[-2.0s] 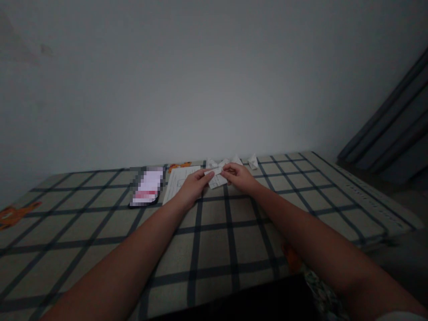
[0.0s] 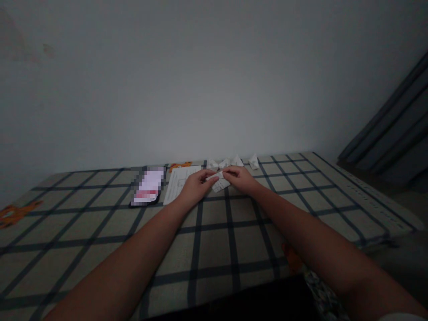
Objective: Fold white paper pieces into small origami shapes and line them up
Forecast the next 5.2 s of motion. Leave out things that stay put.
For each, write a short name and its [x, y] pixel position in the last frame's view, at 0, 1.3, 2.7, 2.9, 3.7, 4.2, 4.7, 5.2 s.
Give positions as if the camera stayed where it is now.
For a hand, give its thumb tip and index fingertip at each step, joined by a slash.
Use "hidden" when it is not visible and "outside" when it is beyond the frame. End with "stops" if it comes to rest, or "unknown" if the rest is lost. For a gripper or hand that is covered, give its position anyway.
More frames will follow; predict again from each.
white printed origami paper: [219, 182] [218, 176] [218, 177] [217, 176] [213, 170] stops

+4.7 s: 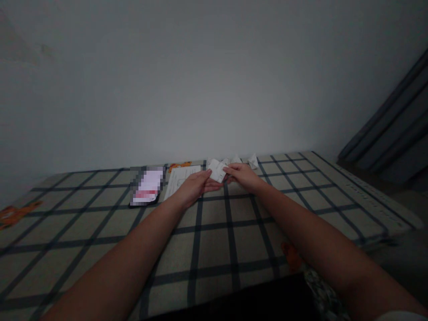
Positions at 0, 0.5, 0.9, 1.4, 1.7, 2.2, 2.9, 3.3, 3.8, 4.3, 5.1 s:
left hand: [212, 171]/[219, 173] [217, 177]/[218, 178] [218, 178]/[218, 179] [216, 179]/[216, 179] [216, 177]/[217, 177] [216, 177]/[216, 176] [217, 179]/[217, 175] [217, 179]/[218, 176] [217, 179]/[218, 177] [214, 174]/[216, 177] [216, 178]/[217, 181]

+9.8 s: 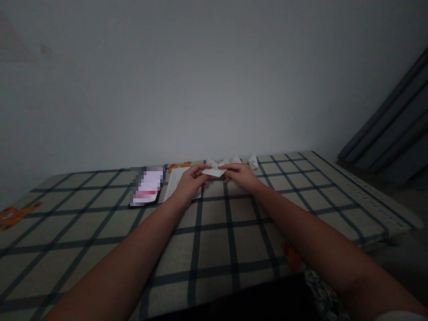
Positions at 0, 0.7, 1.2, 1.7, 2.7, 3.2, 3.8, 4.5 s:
white printed origami paper: [213, 172] [216, 169] [216, 169] [215, 179] [216, 181] [218, 179] [218, 177] [217, 174]
left hand: [212, 175]/[211, 168] [212, 176]/[212, 171] [213, 174]/[212, 170] [215, 176]/[215, 170] [216, 176]/[217, 179] [216, 178]/[217, 180] [216, 178]/[216, 178] [214, 176]/[213, 175]
right hand: [223, 173]/[218, 169] [223, 174]/[219, 169] [222, 170]/[221, 175] [220, 177]/[218, 174] [221, 173]/[220, 172] [222, 170]/[224, 176] [220, 176]/[223, 181] [220, 177]/[221, 182]

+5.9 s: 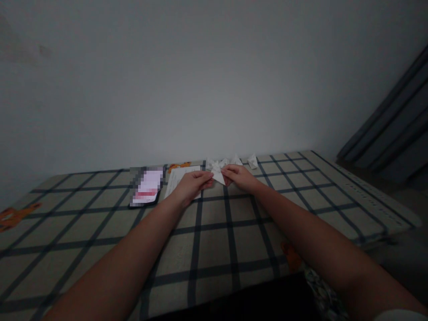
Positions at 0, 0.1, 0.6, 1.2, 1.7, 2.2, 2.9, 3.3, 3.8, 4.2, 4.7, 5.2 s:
white printed origami paper: [218, 175] [218, 176] [221, 176] [224, 182] [221, 176] [217, 178] [217, 177] [217, 177] [215, 175] [215, 178] stops
left hand: [213, 175]/[213, 177] [214, 176]/[213, 177] [217, 179]/[217, 179] [219, 183]/[218, 183] [216, 178]/[217, 178] [214, 176]/[213, 174] [219, 181]/[216, 173] [217, 179]/[215, 171] [212, 176]/[213, 167] [214, 176]/[214, 169] [217, 180]/[216, 168] [215, 177]/[212, 178]
right hand: [222, 172]/[224, 179] [221, 172]/[224, 178] [223, 172]/[226, 177] [224, 171]/[230, 180] [224, 167]/[226, 178] [219, 175]/[219, 178] [219, 179]/[218, 172] [221, 176]/[219, 170] [221, 176]/[218, 172] [221, 179]/[217, 176] [219, 180]/[219, 175] [218, 186]/[213, 177]

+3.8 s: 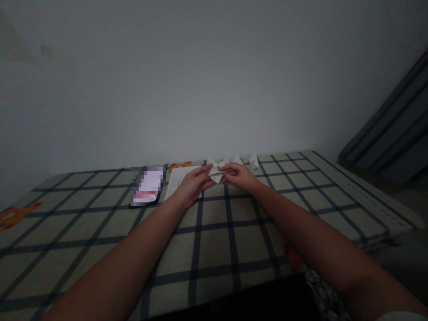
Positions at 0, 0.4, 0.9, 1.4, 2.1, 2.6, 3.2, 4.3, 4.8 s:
white printed origami paper: [216, 175] [216, 178] [216, 179] [213, 178] [214, 178] [217, 181] [217, 180] [214, 166] [212, 168]
left hand: [213, 175]/[214, 166] [215, 176]/[214, 169] [218, 180]/[216, 167] [215, 176]/[213, 178] [216, 176]/[216, 177] [217, 178]/[217, 178] [216, 175]/[216, 174] [201, 163]/[199, 166] [216, 173]/[212, 164]
right hand: [222, 176]/[218, 171] [222, 179]/[218, 176] [219, 179]/[220, 175] [219, 186]/[213, 177] [218, 182]/[217, 182] [220, 177]/[218, 173] [221, 175]/[221, 174] [227, 163]/[229, 163] [226, 166]/[228, 166]

